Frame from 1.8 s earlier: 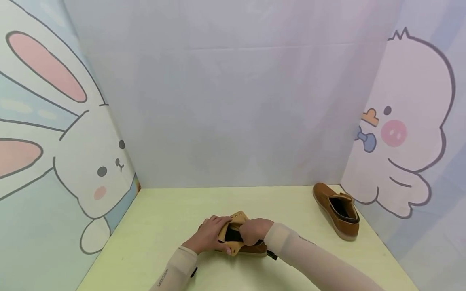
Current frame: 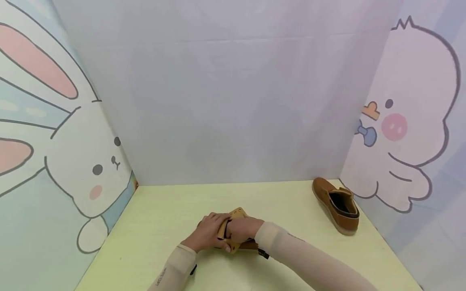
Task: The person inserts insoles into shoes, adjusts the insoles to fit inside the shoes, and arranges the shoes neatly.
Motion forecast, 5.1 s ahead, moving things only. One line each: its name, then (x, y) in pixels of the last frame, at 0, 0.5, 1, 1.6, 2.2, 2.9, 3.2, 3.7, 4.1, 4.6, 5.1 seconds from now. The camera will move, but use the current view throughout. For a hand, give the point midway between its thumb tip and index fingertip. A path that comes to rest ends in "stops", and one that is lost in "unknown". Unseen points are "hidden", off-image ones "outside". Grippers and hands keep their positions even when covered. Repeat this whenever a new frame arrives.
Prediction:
black insole: (229, 230) (230, 231) (232, 232) (242, 235) (242, 235) (242, 235) (242, 235) hidden hidden hidden hidden
left hand: (232, 235) (231, 235) (231, 235) (226, 227) (226, 237) (231, 238) (229, 235) (231, 227) (232, 233) stops

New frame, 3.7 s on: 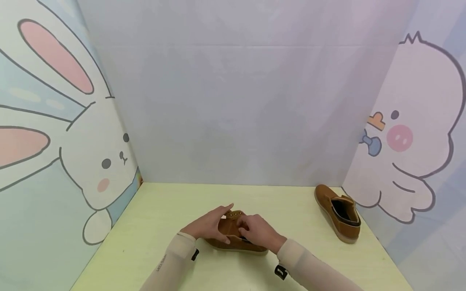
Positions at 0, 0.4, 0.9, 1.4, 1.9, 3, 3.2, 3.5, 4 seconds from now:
brown leather shoe: (234, 235) (234, 236) (234, 235) (235, 235) (234, 234) (280, 208) (292, 202) (301, 204) hidden
left hand: (233, 227) (234, 233) (233, 233) (232, 233) (215, 228) (214, 220) (215, 223) (214, 226) unknown
right hand: (237, 233) (238, 235) (239, 229) (246, 230) (245, 239) (290, 214) (302, 208) (311, 211) unknown

